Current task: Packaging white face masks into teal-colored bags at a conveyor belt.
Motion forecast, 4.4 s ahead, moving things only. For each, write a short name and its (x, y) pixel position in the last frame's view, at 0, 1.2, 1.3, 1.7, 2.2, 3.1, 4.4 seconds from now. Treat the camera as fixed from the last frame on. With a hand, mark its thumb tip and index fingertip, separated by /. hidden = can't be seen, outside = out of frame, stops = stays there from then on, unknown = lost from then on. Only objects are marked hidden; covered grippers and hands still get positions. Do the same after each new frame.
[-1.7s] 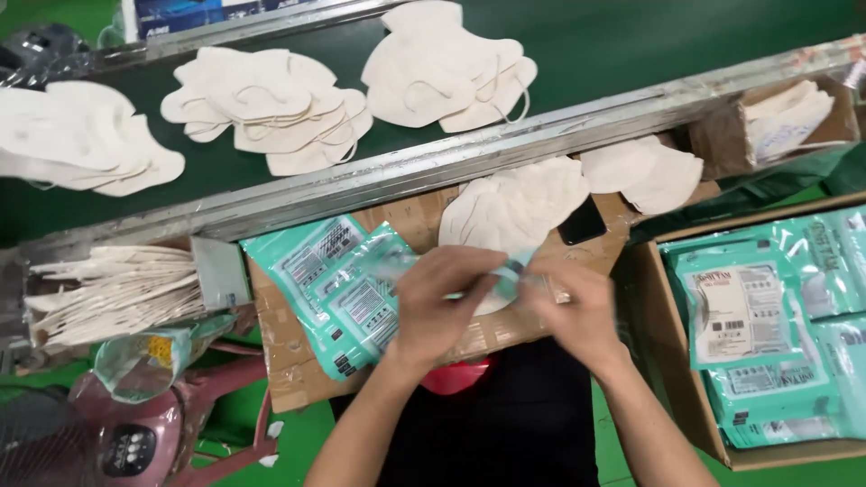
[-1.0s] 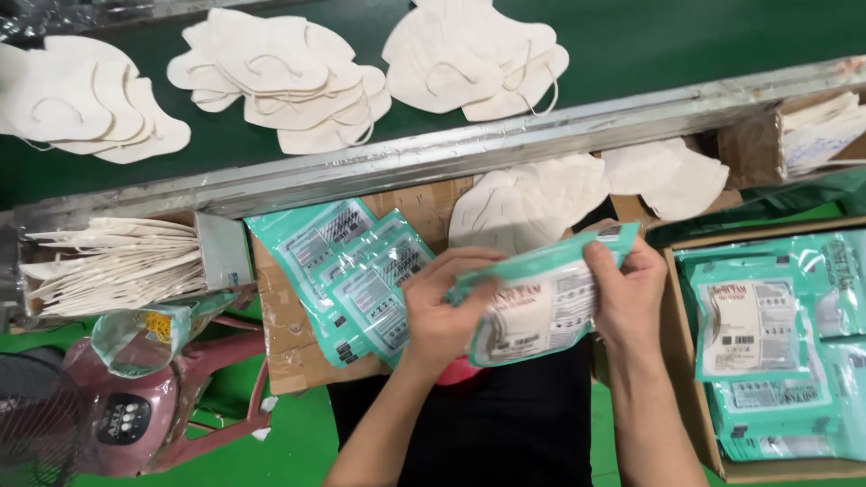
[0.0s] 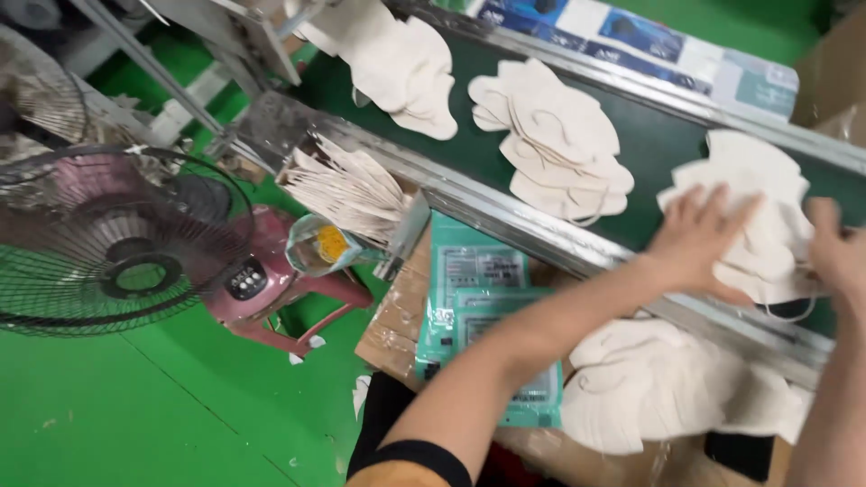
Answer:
stack of empty teal bags: (484, 318) (484, 318) (484, 318) (484, 318) (489, 340) (502, 312) (475, 317)
bunch of white masks: (747, 216) (657, 413) (666, 413) (675, 411) (645, 414) (645, 414) hidden
bunch of white masks: (555, 138) (555, 138) (555, 138) (555, 138) (736, 214) (840, 210) (665, 415)
left hand: (742, 298)/(745, 192) (628, 414)/(612, 370) (630, 416)/(608, 347) (638, 447)/(655, 384) (480, 355)/(500, 312) (788, 165)/(767, 136) (456, 355)/(427, 306)
right hand: (773, 202)/(833, 204) (734, 435)/(758, 425) (713, 471)/(748, 466) (775, 450)/(806, 433) (759, 236)/(863, 226) outside (517, 356)/(564, 307)

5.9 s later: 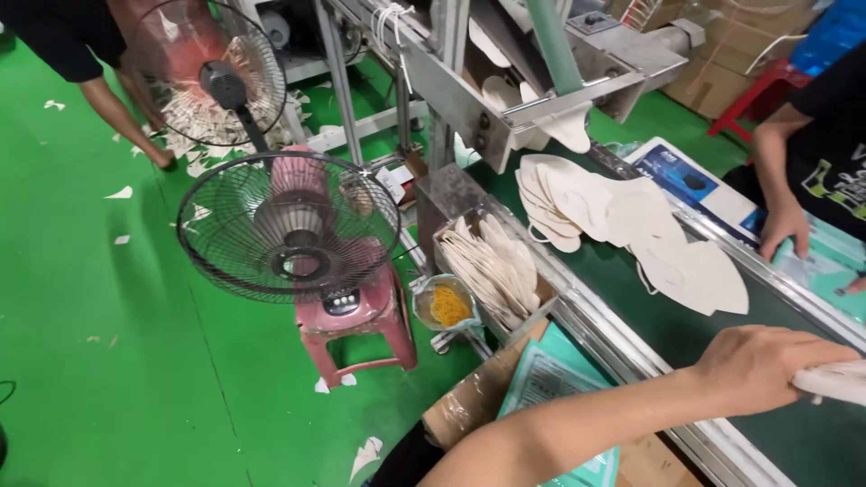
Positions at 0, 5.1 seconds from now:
bunch of white masks: (832, 381) outside
right hand: (851, 363)/(838, 348) outside

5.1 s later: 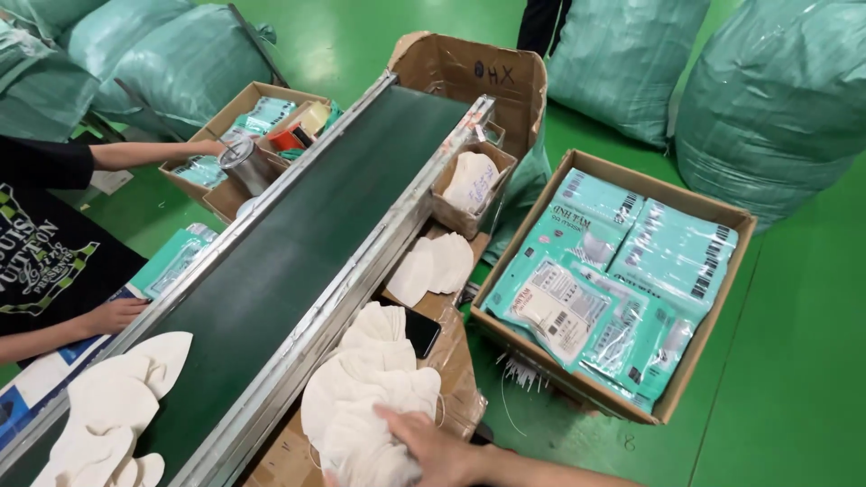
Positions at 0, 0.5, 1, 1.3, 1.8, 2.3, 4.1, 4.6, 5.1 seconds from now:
bunch of white masks: (372, 446) (369, 445) (373, 478) (374, 473) (348, 472) outside (379, 465) outside outside
right hand: (401, 484)/(381, 400) outside/(375, 422) outside/(370, 447) outside/(363, 449) (322, 467)/(303, 467) outside/(313, 480) (396, 463)/(392, 450) (507, 366)/(500, 352) outside

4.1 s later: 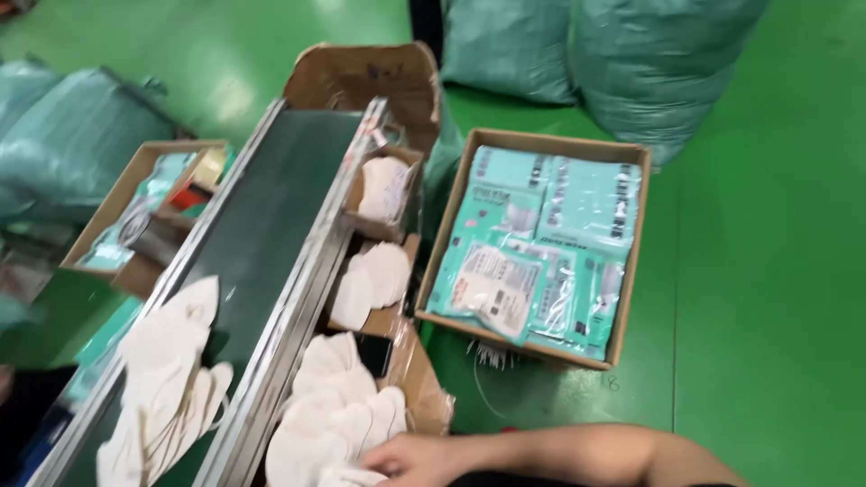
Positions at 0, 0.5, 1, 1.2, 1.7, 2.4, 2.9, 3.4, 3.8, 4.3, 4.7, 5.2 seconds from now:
bunch of white masks: (349, 476) outside outside outside outside outside outside outside outside outside outside hidden
right hand: (365, 468)/(359, 457) (448, 340)/(438, 328) outside outside outside outside outside outside outside outside outside outside/(263, 480)

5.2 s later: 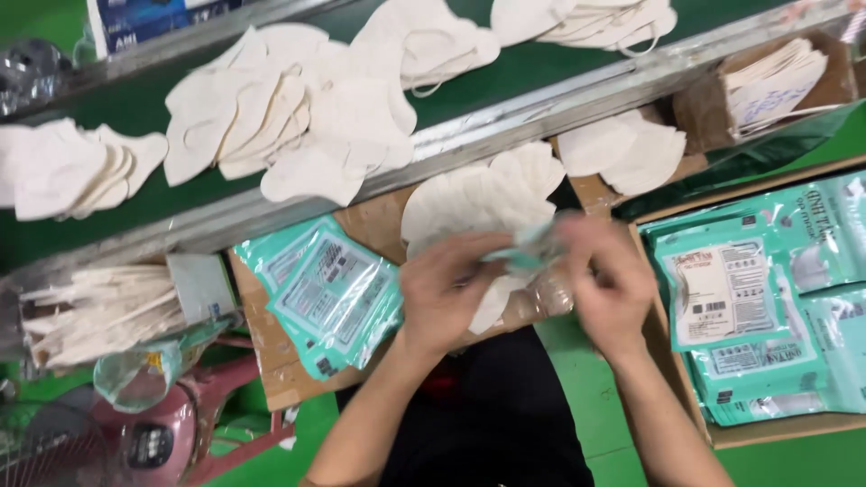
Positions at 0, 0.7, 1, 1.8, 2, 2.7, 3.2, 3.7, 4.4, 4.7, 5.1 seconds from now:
teal mask bag: (525, 254) (586, 252) outside hidden hidden hidden hidden hidden hidden hidden hidden
teal bag filled with masks: (720, 291) (720, 291) (720, 291) (720, 291) (720, 291) (724, 318) outside outside stops
bunch of white masks: (585, 20) (585, 20) (585, 20) (708, 83) (835, 183) (860, 343) stops
bunch of white masks: (250, 106) (250, 106) (250, 106) (250, 106) (250, 106) (250, 106) (250, 106) (403, 84) (438, 94) (443, 79) (390, 25)
bunch of white masks: (426, 41) (426, 41) (426, 43) hidden hidden (634, 25) (634, 25) (553, 36) (546, 82) (644, 1) (528, 105)
left hand: (514, 269)/(513, 245) (566, 223)/(565, 207) (500, 138)/(458, 48) (650, 65)/(657, 35) (747, 171)/(794, 134) (723, 278)/(717, 254) outside (457, 115)/(394, 50) (452, 99)/(415, 28) (436, 88)/(415, 53) (384, 8)/outside
right hand: (534, 271)/(543, 252) (624, 209)/(630, 214) outside (692, 80)/(727, 46) unknown

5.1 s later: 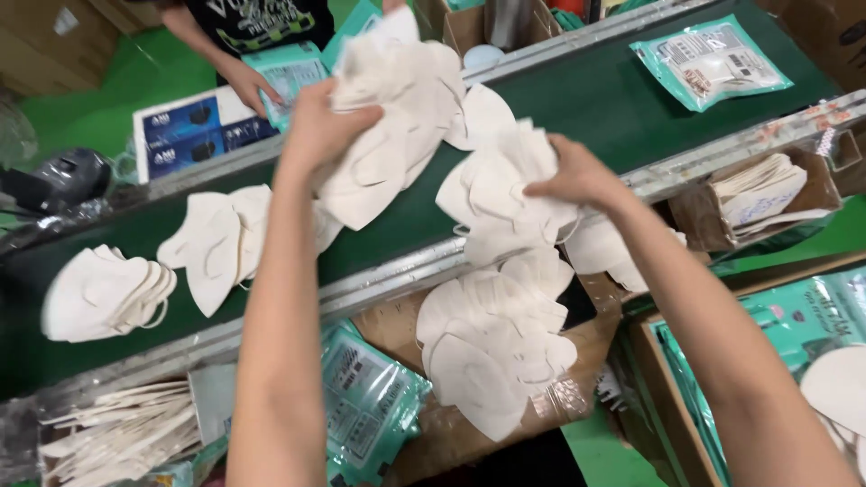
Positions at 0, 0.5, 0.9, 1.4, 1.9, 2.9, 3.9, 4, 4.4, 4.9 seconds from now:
stack of empty teal bags: (363, 396) (363, 396) (363, 396) (363, 396) (345, 406) (348, 396) (345, 415) stops
bunch of white masks: (386, 122) (480, 157) (820, 405) (789, 386) hidden hidden hidden hidden hidden hidden
bunch of white masks: (507, 189) (516, 85) outside hidden hidden hidden hidden hidden hidden hidden
bunch of white masks: hidden hidden hidden (145, 357) (145, 357) (145, 357) (265, 270) (239, 265) (293, 240) (290, 253)
left hand: (379, 112)/(367, 93) (459, 187)/(442, 161) (811, 378)/(789, 354) (704, 397)/(697, 354) (340, 464)/(288, 458) (314, 467)/(274, 454) (312, 277)/(266, 240) (295, 254)/(265, 227) (353, 266)/(276, 203) (339, 258)/(280, 212)
right hand: (525, 189)/(545, 135) (528, 122)/(526, 128) (851, 429)/outside (776, 423)/(793, 392) (415, 411)/(407, 373) (395, 386)/(399, 360) (336, 210)/(333, 195) (353, 195)/(350, 160) (351, 248)/(357, 147) (347, 245)/(341, 199)

